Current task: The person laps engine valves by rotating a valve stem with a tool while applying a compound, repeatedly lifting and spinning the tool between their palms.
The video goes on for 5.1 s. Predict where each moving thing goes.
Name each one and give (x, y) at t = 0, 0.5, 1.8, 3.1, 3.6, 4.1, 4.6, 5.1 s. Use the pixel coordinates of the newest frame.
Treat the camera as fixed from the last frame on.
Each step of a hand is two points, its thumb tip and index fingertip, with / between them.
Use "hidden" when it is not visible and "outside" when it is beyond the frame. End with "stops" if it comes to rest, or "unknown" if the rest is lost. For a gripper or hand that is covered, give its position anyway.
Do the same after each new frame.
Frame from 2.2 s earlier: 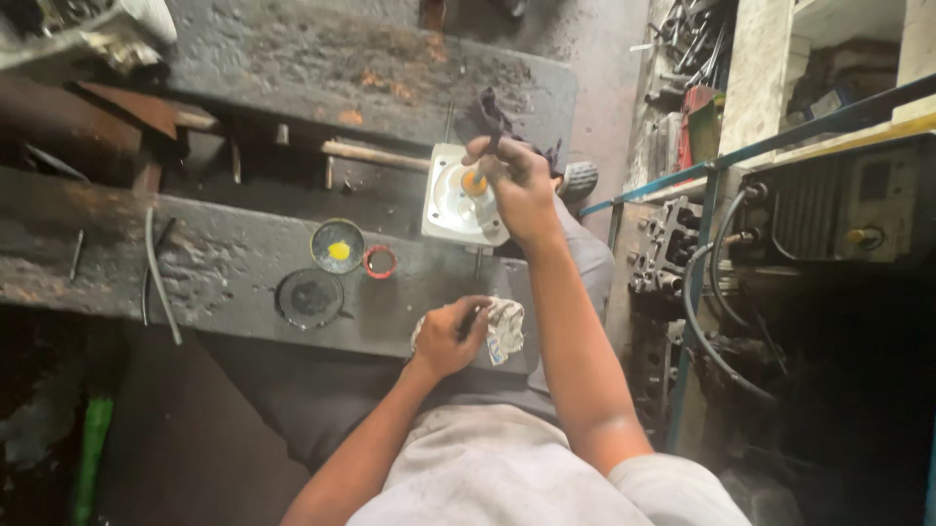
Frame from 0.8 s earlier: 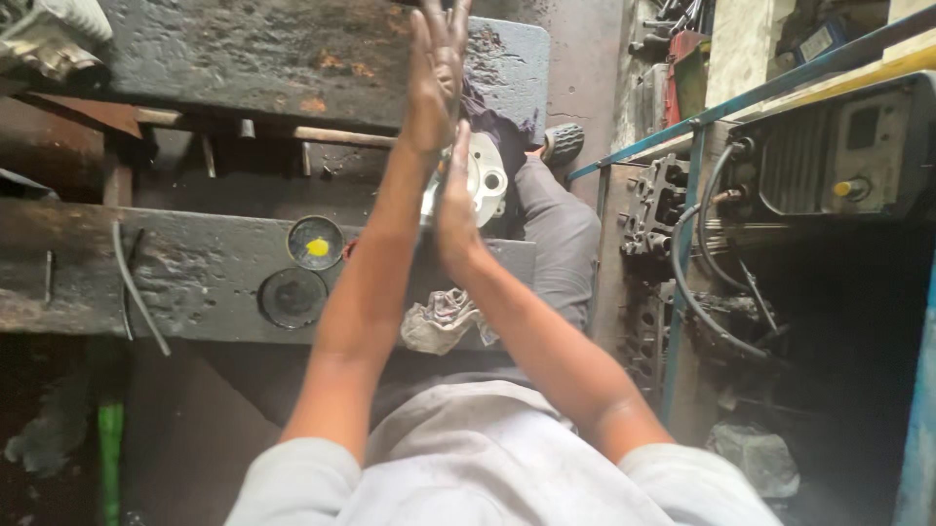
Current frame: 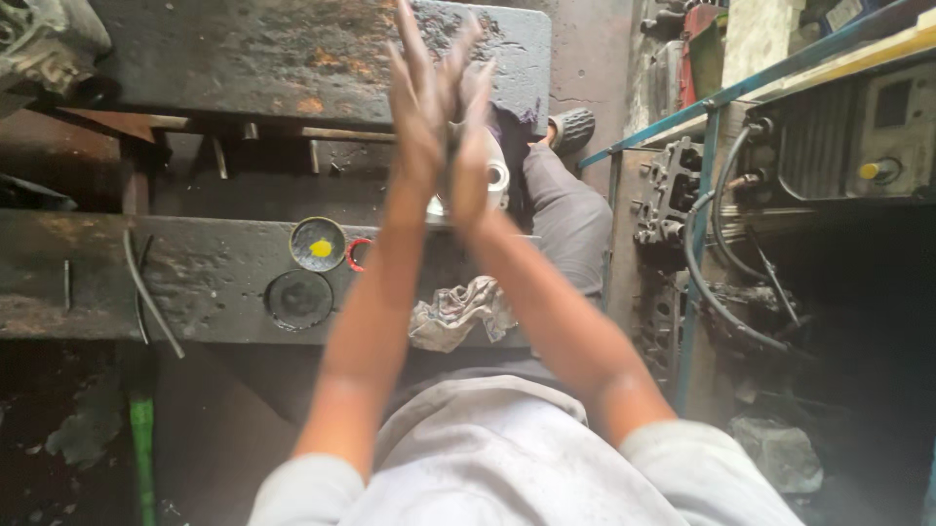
valve lapping stick with orange suction cup: (449, 139) (453, 142) (459, 161) (465, 142) (466, 148) (458, 145) (464, 161) (470, 144)
left hand: (409, 79)/(416, 22) (472, 303)/(429, 242) (347, 303)/(341, 263) (438, 216)/(443, 155) (449, 205)/(442, 151) (439, 229)/(434, 172) (479, 323)/(477, 299) (444, 133)/(431, 63)
right hand: (468, 114)/(483, 80) (521, 34)/(498, 18) (439, 150)/(462, 115) (458, 144)/(456, 125) (450, 148)/(464, 134) (455, 146)/(455, 131) (427, 137)/(460, 113) (514, 49)/(475, 51)

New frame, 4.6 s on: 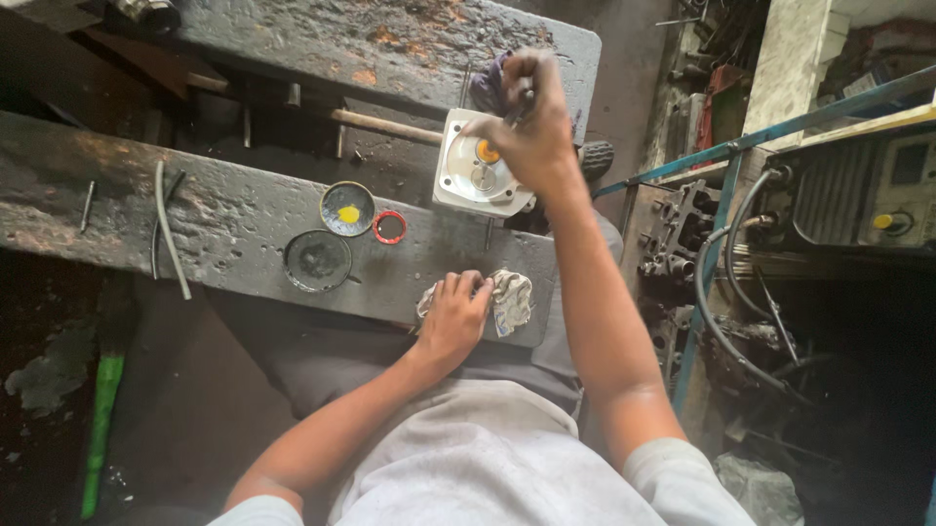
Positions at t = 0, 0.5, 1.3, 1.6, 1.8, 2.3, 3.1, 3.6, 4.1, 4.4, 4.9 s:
valve lapping stick with orange suction cup: (506, 126) (510, 117) (520, 109) (512, 114) (482, 121) (477, 129) (482, 128) (481, 124) (493, 119) (519, 123) (505, 134)
left hand: (487, 305)/(488, 281) (491, 98)/(484, 37) (476, 74)/(503, 23) (503, 99)/(500, 57) (510, 90)/(543, 33) (469, 19)/outside (453, 33)/outside (464, 19)/outside (477, 62)/(490, 16) (457, 196)/(449, 147) (333, 172)/(365, 150)
right hand: (473, 101)/(506, 84) (560, 37)/(523, 37) (568, 42)/(573, 24) (571, 36)/(560, 26) (531, 80)/(533, 54) (515, 108)/(522, 80) (520, 96)/(531, 65) (510, 104)/(517, 76) (528, 89)/(534, 64) (586, 20)/(549, 2) (510, 39)/(517, 94)

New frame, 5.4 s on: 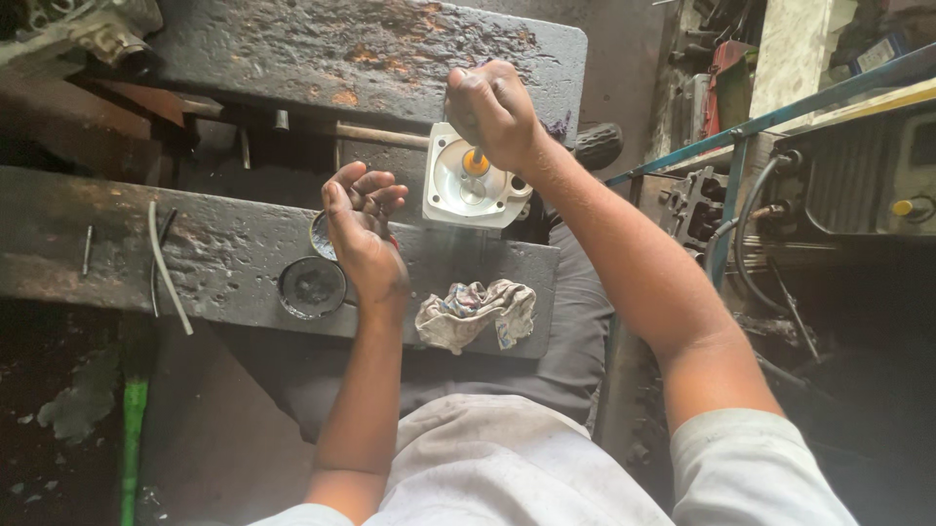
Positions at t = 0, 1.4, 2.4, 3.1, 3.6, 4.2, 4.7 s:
valve lapping stick with orange suction cup: (480, 142) (453, 161) (489, 137) (491, 139) (492, 134) (492, 134) (495, 122)
left hand: (327, 190)/(358, 168) (443, 65)/(456, 14) (365, 288)/(344, 228) (373, 280)/(353, 224) (364, 274)/(350, 225) (450, 197)/(459, 142) (443, 195)/(466, 142)
right hand: (460, 72)/(486, 124) (483, 119)/(495, 84) (501, 125)/(494, 114) (478, 127)/(497, 96) (486, 120)/(503, 108) (483, 140)/(502, 127) (492, 126)/(490, 111)

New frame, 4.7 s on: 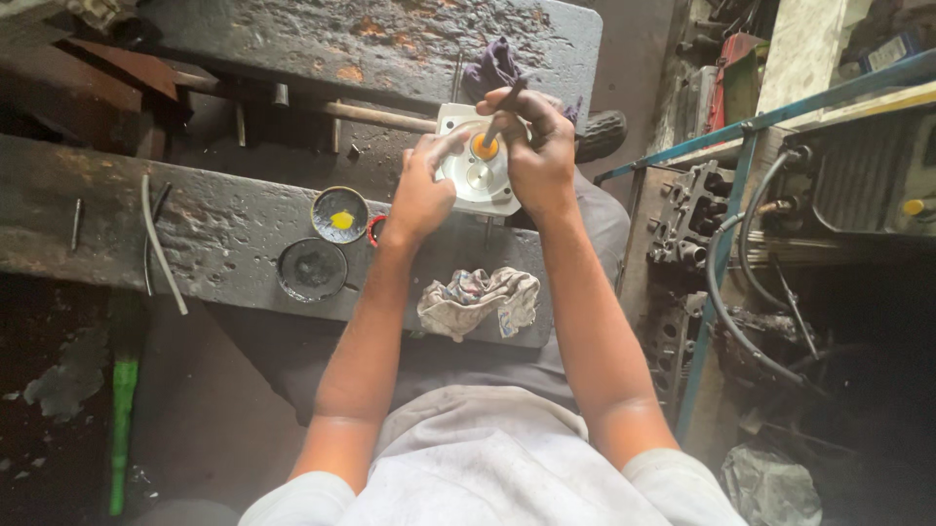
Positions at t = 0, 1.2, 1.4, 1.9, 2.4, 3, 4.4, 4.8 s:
valve lapping stick with orange suction cup: (500, 117) (499, 135) (502, 131) (500, 131) (496, 119) (508, 111) (495, 135) (497, 134)
left hand: (444, 188)/(469, 136) (352, 281)/(354, 233) (355, 279)/(359, 233) (351, 278)/(357, 231) (428, 210)/(443, 151) (449, 175)/(466, 135) (471, 260)/(479, 233) (492, 301)/(483, 277)
right hand: (496, 120)/(495, 105) (477, 136)/(515, 127) (481, 136)/(511, 127) (485, 137)/(507, 119) (494, 133)/(486, 113) (498, 122)/(498, 103) (481, 115)/(494, 92) (539, 33)/(522, 100)

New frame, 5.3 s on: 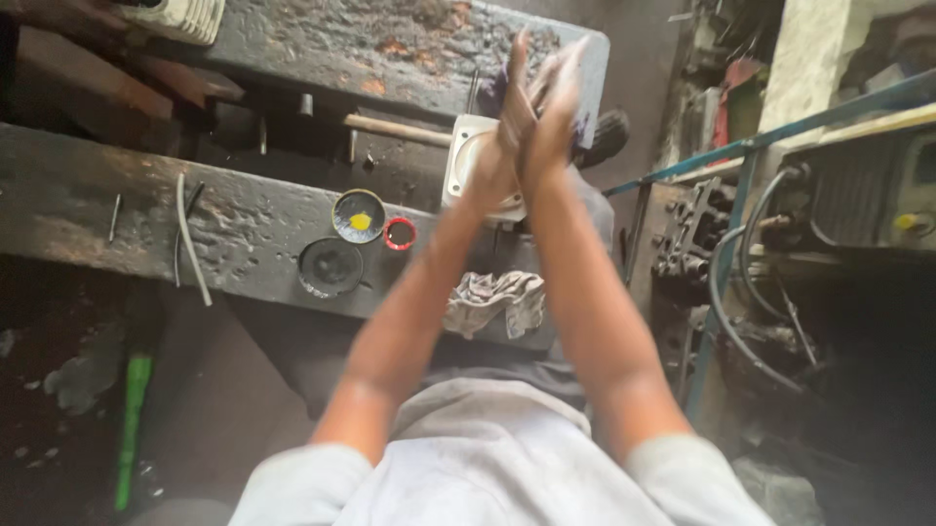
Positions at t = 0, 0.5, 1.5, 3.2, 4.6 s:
valve lapping stick with orange suction cup: (526, 139) (535, 152) (492, 145) (504, 155) (484, 148)
left hand: (509, 98)/(529, 50) (538, 172)/(521, 109) (474, 83)/(518, 53) (493, 264)/(481, 196) (440, 54)/(484, 22)
right hand: (585, 63)/(564, 49) (588, 53)/(578, 36) (531, 120)/(548, 89) (584, 45)/(566, 33) (521, 121)/(511, 98)

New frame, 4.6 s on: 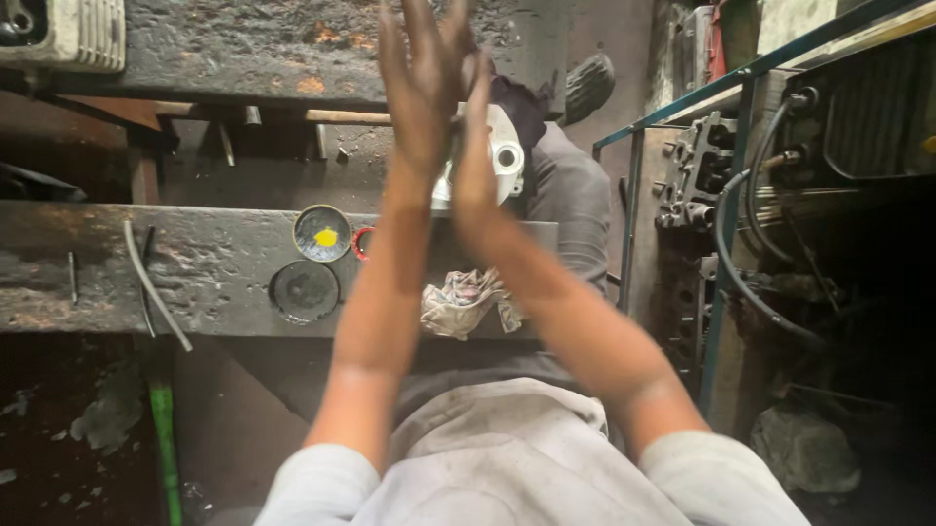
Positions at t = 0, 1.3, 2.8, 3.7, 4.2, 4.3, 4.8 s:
valve lapping stick with orange suction cup: (456, 124) (493, 120) (475, 119) (490, 119) (473, 115) stops
left hand: (384, 24)/outside (496, 273)/(493, 255) (491, 271)/(492, 256) (493, 280)/(490, 257) (481, 291)/(476, 286) (481, 295)/(472, 289) (458, 218)/(434, 178)
right hand: (494, 88)/(483, 60) (478, 122)/(492, 108) (491, 95)/(487, 90) (482, 119)/(484, 109) (465, 11)/(482, 74) (465, 10)/(484, 70) (490, 13)/(473, 87)

